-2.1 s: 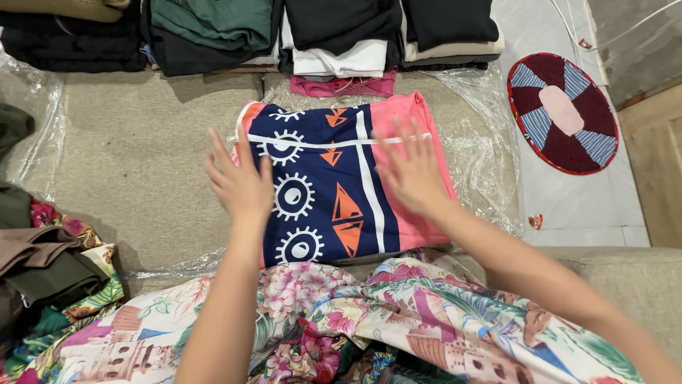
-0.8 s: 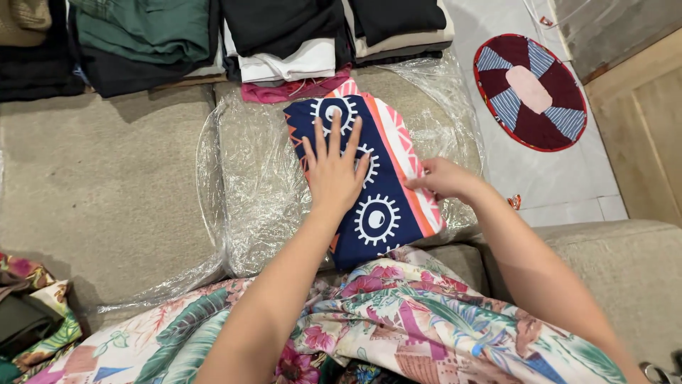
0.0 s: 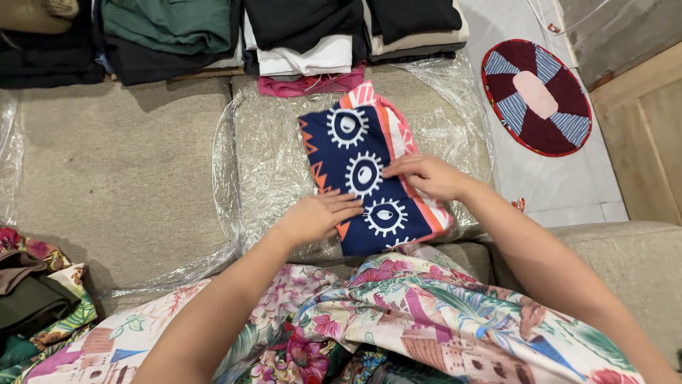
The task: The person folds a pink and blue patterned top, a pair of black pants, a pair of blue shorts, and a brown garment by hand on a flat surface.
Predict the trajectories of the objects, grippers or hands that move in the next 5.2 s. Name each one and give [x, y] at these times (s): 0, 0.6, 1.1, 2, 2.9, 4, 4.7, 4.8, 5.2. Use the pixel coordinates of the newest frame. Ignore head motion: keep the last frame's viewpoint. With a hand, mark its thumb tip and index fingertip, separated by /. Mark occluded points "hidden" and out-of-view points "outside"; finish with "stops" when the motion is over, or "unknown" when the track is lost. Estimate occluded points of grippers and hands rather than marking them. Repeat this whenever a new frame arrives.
pink and blue patterned top: [371, 173] [341, 156] [352, 149] [354, 170] [312, 187] outside outside stops
left hand: [336, 229]/[359, 212] [291, 167]/[309, 178] [346, 170]/[335, 139] [334, 168]/[311, 164] [298, 215]/[294, 185] outside [116, 177]/[70, 159] [96, 166]/[46, 150] outside
right hand: [412, 179]/[389, 175] [386, 138]/[390, 140] [350, 171]/[332, 144] [357, 167]/[354, 125] [323, 171]/[316, 161] [68, 241]/[70, 237] [157, 145]/[162, 139] [173, 142]/[175, 134] [182, 126]/[186, 126]

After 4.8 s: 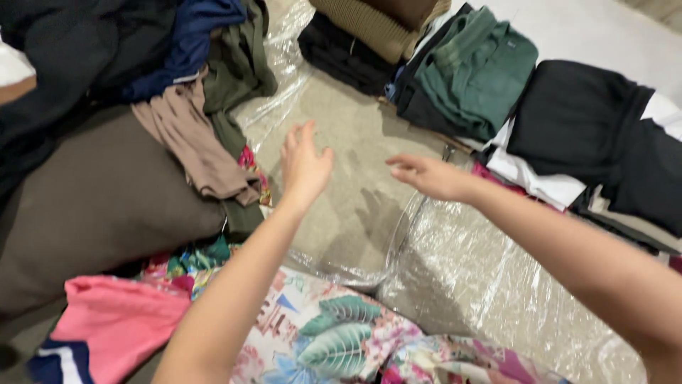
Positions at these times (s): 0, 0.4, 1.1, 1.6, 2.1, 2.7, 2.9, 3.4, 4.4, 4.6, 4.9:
black pants: [69, 59] [69, 59] [205, 91] [276, 191] [464, 378] [468, 271] [462, 279] outside outside outside outside
left hand: [328, 151]/[310, 120] [207, 74]/[178, 48] [250, 160]/[254, 155] [300, 196]/[301, 197] [419, 241]/[432, 210] [359, 251]/[358, 217] [366, 237]/[343, 207] [559, 265]/[538, 261] outside [638, 256]/[663, 238] [602, 174]/[591, 146]
right hand: [394, 173]/[388, 163] [406, 165]/[397, 161] [392, 184]/[391, 151] [351, 260]/[339, 167] [463, 242]/[439, 223] outside/[661, 321] [651, 348]/[653, 313] [508, 270]/[501, 238] outside [681, 323]/[647, 300] outside

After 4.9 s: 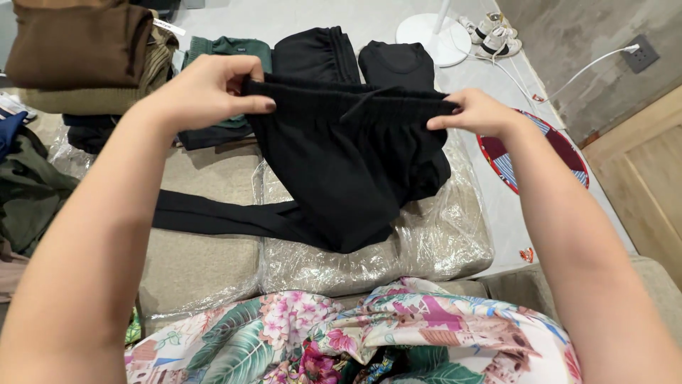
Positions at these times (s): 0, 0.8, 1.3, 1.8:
black pants: [346, 171] [327, 144] [326, 146] [336, 177]
left hand: [269, 103]/[251, 91] [251, 12]/outside [310, 20]/[296, 5] [318, 100]/[321, 81]
right hand: [430, 126]/[433, 120] [420, 16]/outside [384, 32]/outside [390, 62]/[402, 49]

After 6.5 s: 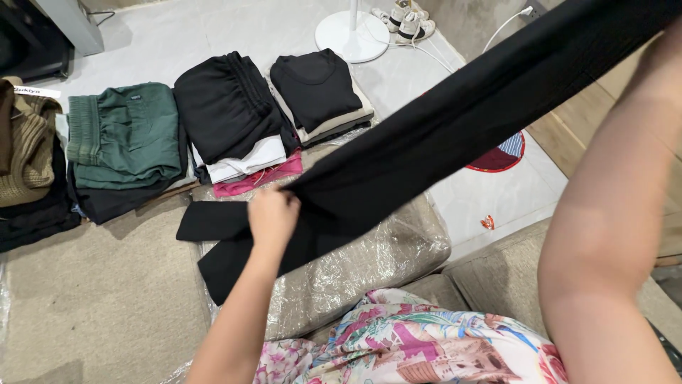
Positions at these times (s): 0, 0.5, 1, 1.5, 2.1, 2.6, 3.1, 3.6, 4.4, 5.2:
black pants: [437, 139] [371, 115] [248, 196] [307, 256] [298, 255] [289, 250] [289, 254] [302, 248] [292, 254] [270, 253]
left hand: [293, 199]/[289, 197] [148, 188]/[140, 187] [20, 245]/[20, 242] [166, 274]/[165, 267] [118, 313]/[123, 311] [66, 297]/[48, 295] [124, 317]/[123, 311] [73, 335]/[30, 338] [57, 329]/[32, 319] outside

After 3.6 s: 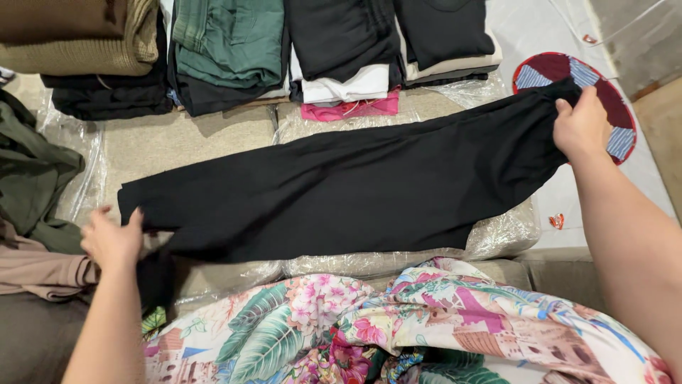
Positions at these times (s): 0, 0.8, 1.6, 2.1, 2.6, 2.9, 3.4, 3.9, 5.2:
black pants: [357, 192] [353, 193] [333, 189] [346, 187] [340, 189] [334, 191] [326, 191] [329, 201] [306, 211]
left hand: [145, 211]/[112, 203] [131, 203]/[112, 188] [65, 185]/[44, 171] [136, 211]/[136, 217] [147, 212]/[100, 220] [124, 197]/[108, 199] [101, 214]/[103, 219] [131, 224]/[126, 219] [94, 255]/[82, 232]
right hand: [558, 101]/[578, 96] [560, 105]/[581, 100] [554, 107]/[574, 104] [555, 109]/[575, 106] [536, 122]/[557, 109] [521, 145]/[553, 102] [448, 140]/[446, 122] [435, 126]/[441, 112] [409, 29]/[378, 46]

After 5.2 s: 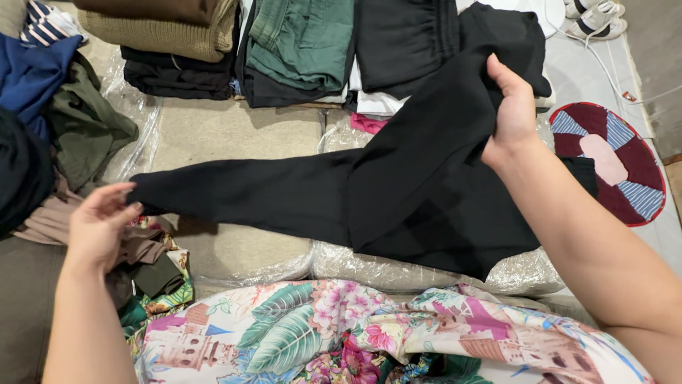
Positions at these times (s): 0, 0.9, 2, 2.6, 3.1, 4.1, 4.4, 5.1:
black pants: [384, 203] [385, 199] [364, 193] [381, 177] [381, 177] [395, 173] [399, 167] [404, 213]
left hand: [139, 210]/[133, 186] [160, 162]/[132, 133] [144, 162]/[142, 162] [300, 171]/[289, 146] [250, 185]/[239, 162] [209, 220]/[218, 197] [187, 209]/[197, 192] [178, 173]/[157, 156]
right hand: [493, 54]/[458, 64] [487, 33]/[446, 46] [486, 157]/[490, 151] [430, 169]/[435, 137] [518, 189]/[527, 162] [585, 193]/[607, 181] [607, 195]/[607, 169] [674, 158]/[675, 152]

